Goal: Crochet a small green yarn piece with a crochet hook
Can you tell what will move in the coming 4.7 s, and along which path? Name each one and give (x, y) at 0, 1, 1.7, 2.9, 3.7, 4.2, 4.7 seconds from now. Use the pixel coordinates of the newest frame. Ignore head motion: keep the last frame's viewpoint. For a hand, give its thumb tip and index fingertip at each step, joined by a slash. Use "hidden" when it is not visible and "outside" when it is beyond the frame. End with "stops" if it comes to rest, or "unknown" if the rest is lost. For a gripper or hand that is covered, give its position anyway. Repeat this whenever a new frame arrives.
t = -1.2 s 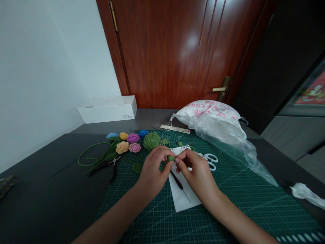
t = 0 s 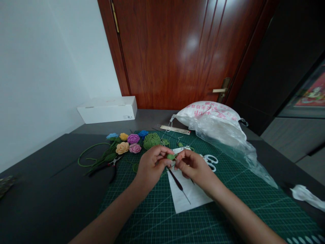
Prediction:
small green crocheted piece: (171, 157) (171, 158) (171, 159) (173, 163) (169, 159) stops
wad of white fiber stuffing: hidden hidden hidden hidden (198, 158) (184, 158) (178, 162)
left hand: (169, 161)/(173, 155) (171, 161)/(174, 156) (173, 164)/(174, 159) (177, 170)/(180, 164) (174, 165)/(173, 159) (175, 164)/(175, 161) (176, 164)/(175, 161)
right hand: (172, 162)/(178, 163) (179, 161)/(178, 160) (173, 158)/(178, 163) (173, 156)/(176, 168) (195, 157)/(191, 151) (189, 145)/(191, 151) (179, 161)/(182, 161)

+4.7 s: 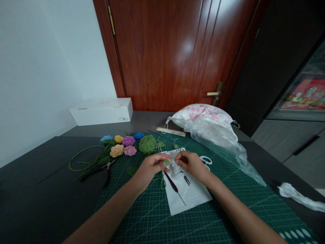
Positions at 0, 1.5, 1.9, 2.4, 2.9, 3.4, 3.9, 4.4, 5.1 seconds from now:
small green crocheted piece: (167, 162) (153, 152) (168, 162) (158, 153) (160, 154) (160, 155) stops
black tweezers: (185, 178) (185, 178) (185, 178) (185, 178) (183, 164) (191, 148) (188, 150) (188, 150) (192, 149)
dark-handled crochet hook: (175, 187) (175, 187) (175, 187) (172, 179) (177, 185) stops
wad of white fiber stuffing: (174, 164) (158, 150) stops
left hand: (171, 166)/(171, 164) (155, 154)/(157, 151) (170, 164)/(172, 163) (162, 153)/(163, 152) (163, 155)/(165, 154) (163, 157)/(166, 154) (164, 158)/(167, 156) stops
right hand: (174, 163)/(177, 163) (179, 154)/(181, 155) (171, 156)/(174, 160) (173, 182)/(173, 182) (181, 166)/(186, 165) (182, 147)/(185, 147) (180, 149)/(184, 152) (180, 150)/(183, 151) (184, 146)/(188, 151)

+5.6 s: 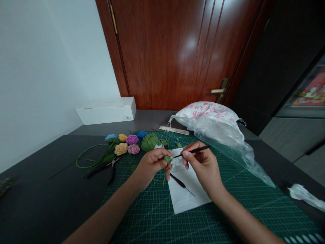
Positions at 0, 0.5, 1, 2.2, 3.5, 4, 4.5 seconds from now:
left hand: (171, 162)/(171, 159) (173, 166)/(172, 162) (171, 161)/(169, 158) (171, 162)/(170, 159) (172, 163)/(171, 159) (174, 166)/(172, 162) (174, 168)/(171, 163)
right hand: (183, 151)/(187, 154) (177, 157)/(181, 161) (184, 151)/(186, 152) (180, 156)/(183, 156) (183, 151)/(188, 156) (179, 155)/(184, 158) (179, 153)/(184, 156)

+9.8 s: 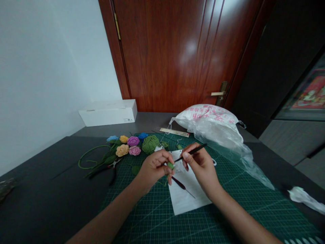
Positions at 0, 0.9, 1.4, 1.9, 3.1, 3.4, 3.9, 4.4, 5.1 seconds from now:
black tweezers: (191, 152) (190, 154) (197, 150) (194, 156) (194, 151) (194, 152) (188, 154) (186, 158) (193, 154)
right hand: (183, 151)/(186, 156) (181, 154)/(184, 157) (189, 150)/(191, 153) (184, 158)/(186, 161) (187, 152)/(188, 153) (184, 153)/(187, 155) (182, 152)/(186, 158) (176, 160)/(181, 162) (184, 155)/(185, 157)

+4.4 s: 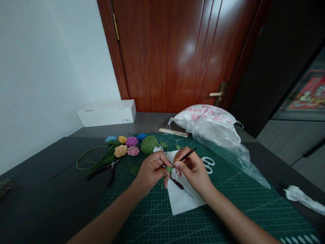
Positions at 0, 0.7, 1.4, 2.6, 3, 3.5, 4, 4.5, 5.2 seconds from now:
small green crocheted piece: (169, 169) (168, 164) (169, 167) (169, 164) (170, 169) (170, 166) (170, 165) (170, 169) (167, 162)
black tweezers: (184, 158) (191, 154) (187, 155) (192, 152) (186, 156) (191, 152) (192, 151) (186, 156) (193, 154)
left hand: (174, 173)/(168, 168) (173, 167)/(166, 162) (174, 170)/(167, 166) (173, 169)/(165, 164) (174, 172)/(167, 168) (175, 170)/(165, 165) (174, 169)/(166, 165) (175, 172)/(167, 168) (171, 165)/(163, 161)
right hand: (175, 160)/(179, 162) (182, 155)/(183, 157) (176, 159)/(179, 162) (183, 151)/(185, 155) (177, 156)/(180, 161) (183, 153)/(183, 156) (184, 152)/(184, 156) (177, 159)/(179, 164) (183, 158)/(182, 158)

